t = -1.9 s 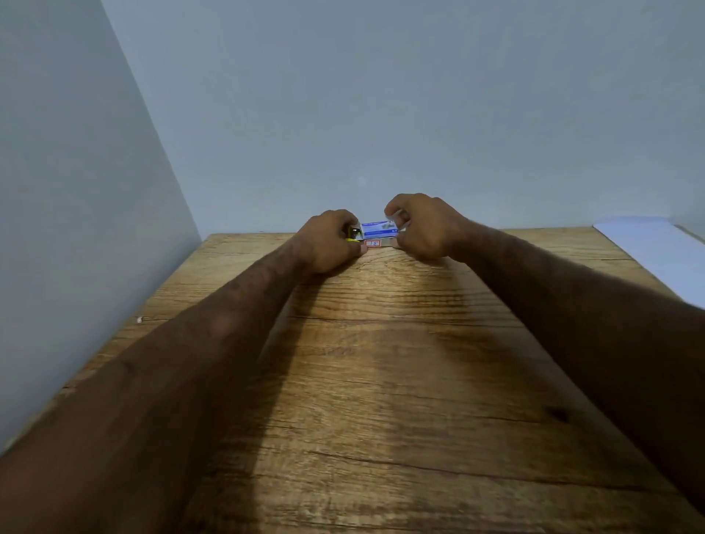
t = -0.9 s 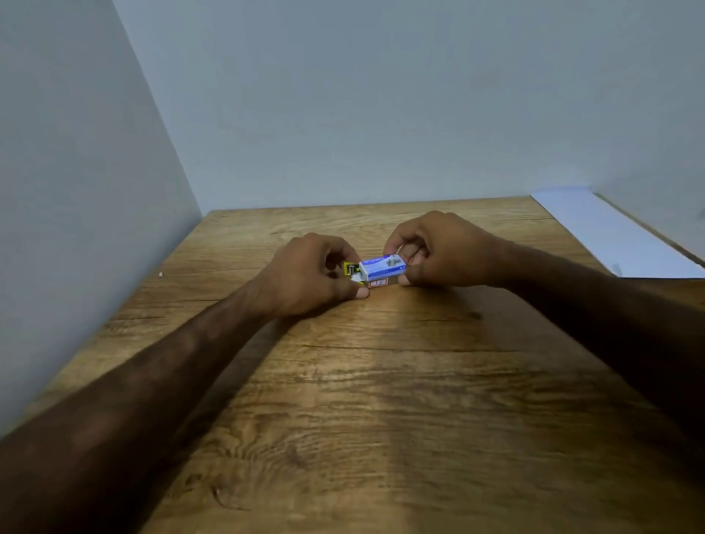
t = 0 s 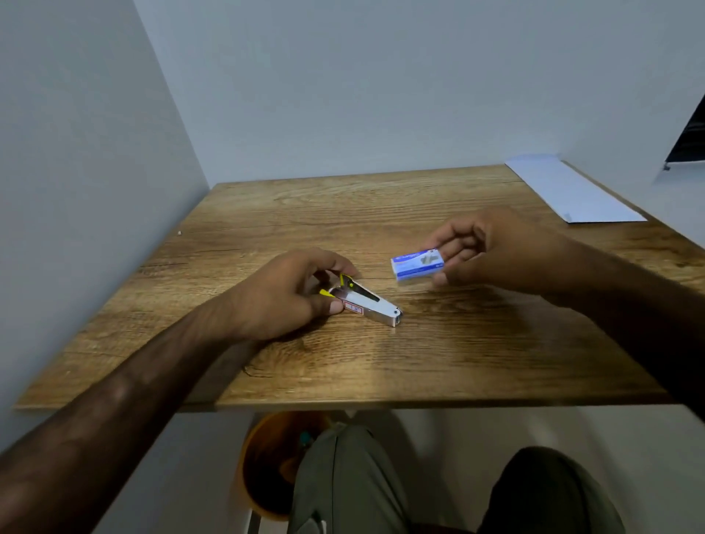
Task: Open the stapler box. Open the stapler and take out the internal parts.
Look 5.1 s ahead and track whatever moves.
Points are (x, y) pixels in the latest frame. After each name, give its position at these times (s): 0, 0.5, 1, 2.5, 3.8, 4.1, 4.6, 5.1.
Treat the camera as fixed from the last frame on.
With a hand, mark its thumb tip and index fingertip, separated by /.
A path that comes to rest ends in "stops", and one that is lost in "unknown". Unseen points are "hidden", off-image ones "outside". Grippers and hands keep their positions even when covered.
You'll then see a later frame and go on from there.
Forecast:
metal stapler with yellow tips: (363, 301) (374, 284) (375, 255) (355, 271) (397, 274) (376, 284) stops
blue staple box: (418, 264) (446, 271) (428, 260) stops
left hand: (338, 303)/(358, 275) (347, 280)/(376, 235) (355, 247)/(384, 194) (313, 247)/(312, 241) (390, 267)/(399, 272) (368, 277)/(386, 271) (363, 276)/(404, 261) (389, 295)/(392, 277)
right hand: (441, 290)/(428, 260) (452, 278)/(450, 247) (372, 258)/(360, 225) (390, 279)/(388, 263) (396, 288)/(396, 267) (397, 288)/(402, 265) stops

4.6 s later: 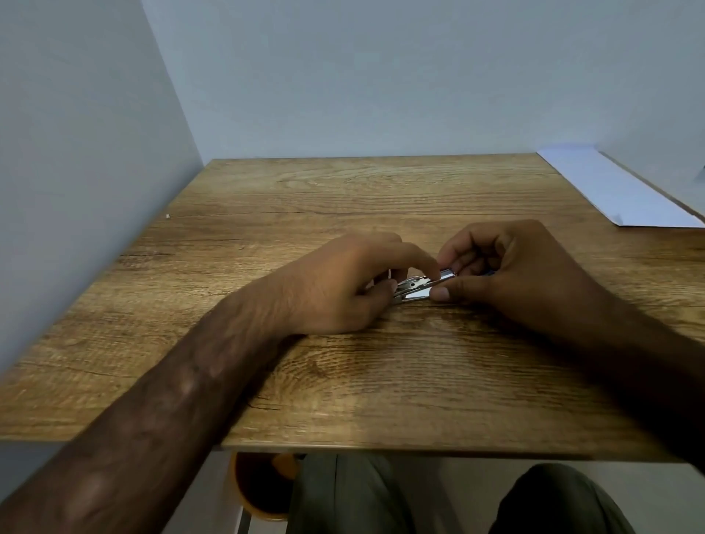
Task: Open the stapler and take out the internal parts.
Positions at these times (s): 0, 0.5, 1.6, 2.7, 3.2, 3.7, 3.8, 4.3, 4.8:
metal stapler with yellow tips: (410, 290) (404, 293) (381, 304) (372, 299) (371, 301) (371, 298) (376, 295) (382, 285) (433, 279)
blue staple box: (490, 279) (490, 279) (490, 279) (490, 279) (490, 279) (490, 279) (490, 279) (499, 278) (508, 277)
short strip of staples: hidden hidden hidden hidden (406, 265) (411, 261) (430, 255) (468, 300) (472, 315)
left hand: (387, 283)/(439, 267) (419, 308)/(424, 287) (384, 284)/(396, 281) (391, 274)/(403, 279) (394, 273)/(406, 276) (395, 272)/(408, 277) (393, 271)/(404, 278) (398, 264)/(410, 268) (399, 263)/(409, 266)
right hand: (431, 299)/(437, 269) (431, 299)/(438, 273) (429, 291)/(436, 266) (419, 271)/(417, 256) (409, 273)/(408, 262) (418, 257)/(424, 258) (434, 253)/(438, 254) (474, 297)/(466, 287) (502, 294)/(499, 276)

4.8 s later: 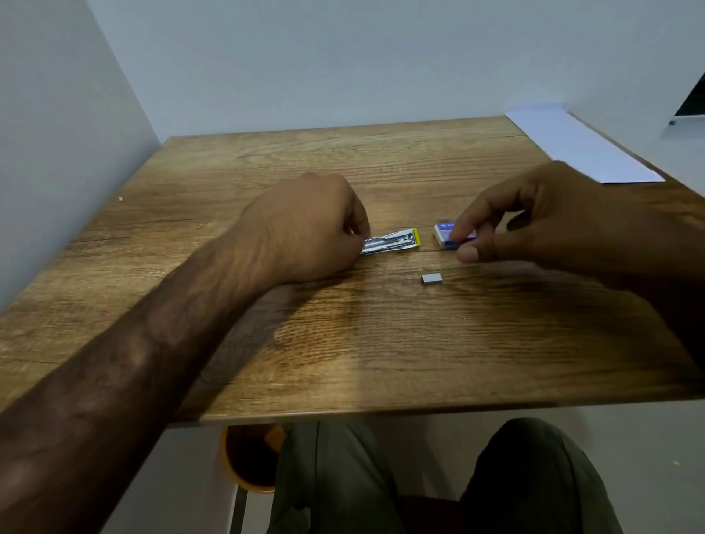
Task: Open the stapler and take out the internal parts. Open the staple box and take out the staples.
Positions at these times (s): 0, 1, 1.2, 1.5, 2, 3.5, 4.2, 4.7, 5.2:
metal stapler with yellow tips: (383, 242) (253, 246) stops
blue staple box: (453, 233) (467, 232) (476, 224) (478, 225) (465, 229) (475, 237) stops
left hand: (358, 232)/(370, 234) (408, 216)/(408, 192) (458, 240)/(454, 215) (453, 256)/(448, 226) (435, 257)/(439, 230) (423, 257)/(419, 240) stops
right hand: (458, 256)/(455, 237) (477, 250)/(472, 226) (481, 242)/(478, 222) (485, 247)/(479, 221) (478, 252)/(474, 228) (436, 241)/(433, 237) (442, 239)/(431, 243) (437, 234)/(425, 242) (445, 237)/(429, 241)

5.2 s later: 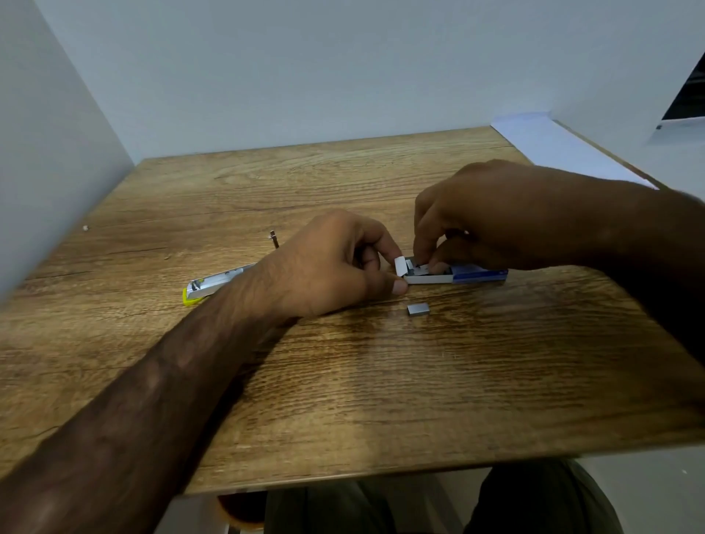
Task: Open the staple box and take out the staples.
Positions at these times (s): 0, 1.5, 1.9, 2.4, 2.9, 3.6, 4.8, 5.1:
short strip of staples: (418, 308) (418, 308) (418, 308) (418, 308) (418, 308) (422, 263) (411, 265) (415, 264)
strip of staples: hidden (438, 235) (465, 244) (480, 303) stops
right hand: (431, 262)/(414, 267) (436, 227)/(432, 234) (463, 233)/(447, 234) (476, 294)/(464, 294) (424, 312)/(400, 290) (420, 263)/(425, 262) (416, 265)/(411, 260) (421, 268)/(413, 259)

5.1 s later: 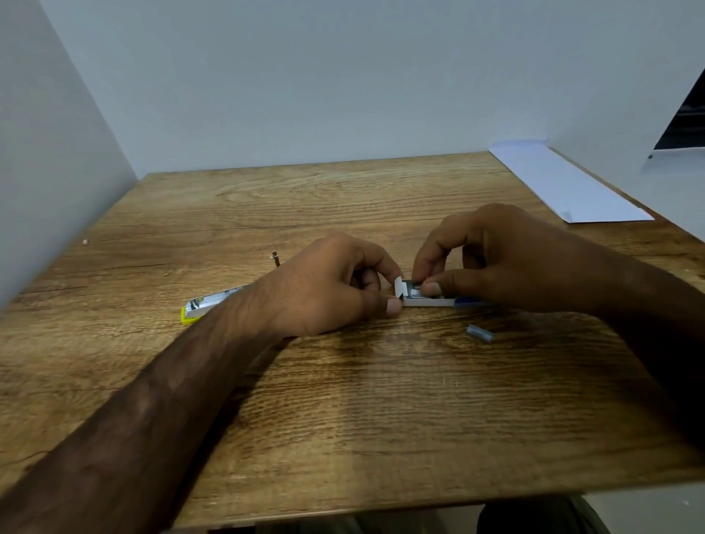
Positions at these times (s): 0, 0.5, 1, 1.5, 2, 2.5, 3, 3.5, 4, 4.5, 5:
blue staple box: (449, 299) (449, 300) (437, 299) (434, 298) (436, 300) (436, 301) (430, 296) (461, 292) (444, 291) (440, 289) (435, 288)
left hand: (401, 306)/(404, 289) (397, 307)/(404, 288) (395, 307)/(404, 288) (395, 305)/(403, 291) (406, 299)/(406, 291) (413, 298)/(406, 290) (398, 318)/(403, 288) (406, 304)/(410, 277) (416, 303)/(418, 278) (421, 305)/(419, 279) (426, 310)/(414, 276)
right hand: (423, 293)/(415, 283) (419, 292)/(415, 286) (426, 288)/(407, 289) (424, 284)/(393, 280) (418, 290)/(386, 284) (424, 294)/(405, 294) (435, 282)/(411, 268) (473, 317)/(446, 278) (449, 311)/(432, 275) (433, 307)/(417, 263) (430, 308)/(418, 259)

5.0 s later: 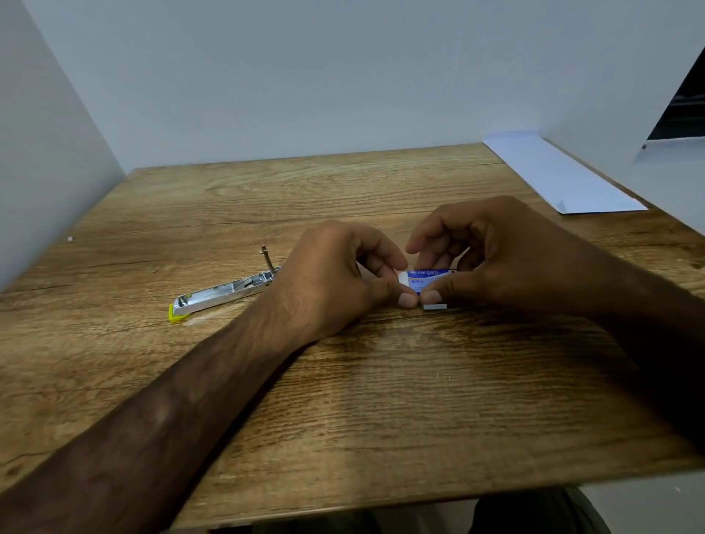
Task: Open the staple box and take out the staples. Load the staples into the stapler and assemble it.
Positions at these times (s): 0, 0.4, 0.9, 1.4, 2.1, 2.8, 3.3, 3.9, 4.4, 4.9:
metal stapler with yellow tips: (226, 293) (226, 293) (226, 293) (226, 293) (226, 293) (269, 275) (304, 275) (311, 286) (303, 287) (301, 288)
blue staple box: (427, 281) (430, 283) (428, 280) (427, 280) (479, 284) stops
strip of staples: (435, 306) (435, 306) (435, 306) (435, 306) (435, 306) (414, 305) (311, 242) (284, 259) (298, 272) (291, 272)
left hand: (418, 303)/(406, 269) (408, 301)/(408, 277) (411, 290)/(405, 273) (412, 298)/(405, 272) (324, 270)/(324, 256) (264, 290)/(257, 234) (295, 288)/(294, 276) (296, 302)/(293, 288) stops
right hand: (422, 301)/(410, 251) (427, 302)/(416, 255) (422, 303)/(414, 257) (421, 296)/(412, 255) (487, 290)/(470, 266) (420, 310)/(414, 302) (325, 252)/(320, 240) (311, 259)/(299, 254) (324, 277)/(306, 274) (314, 277)/(304, 273)

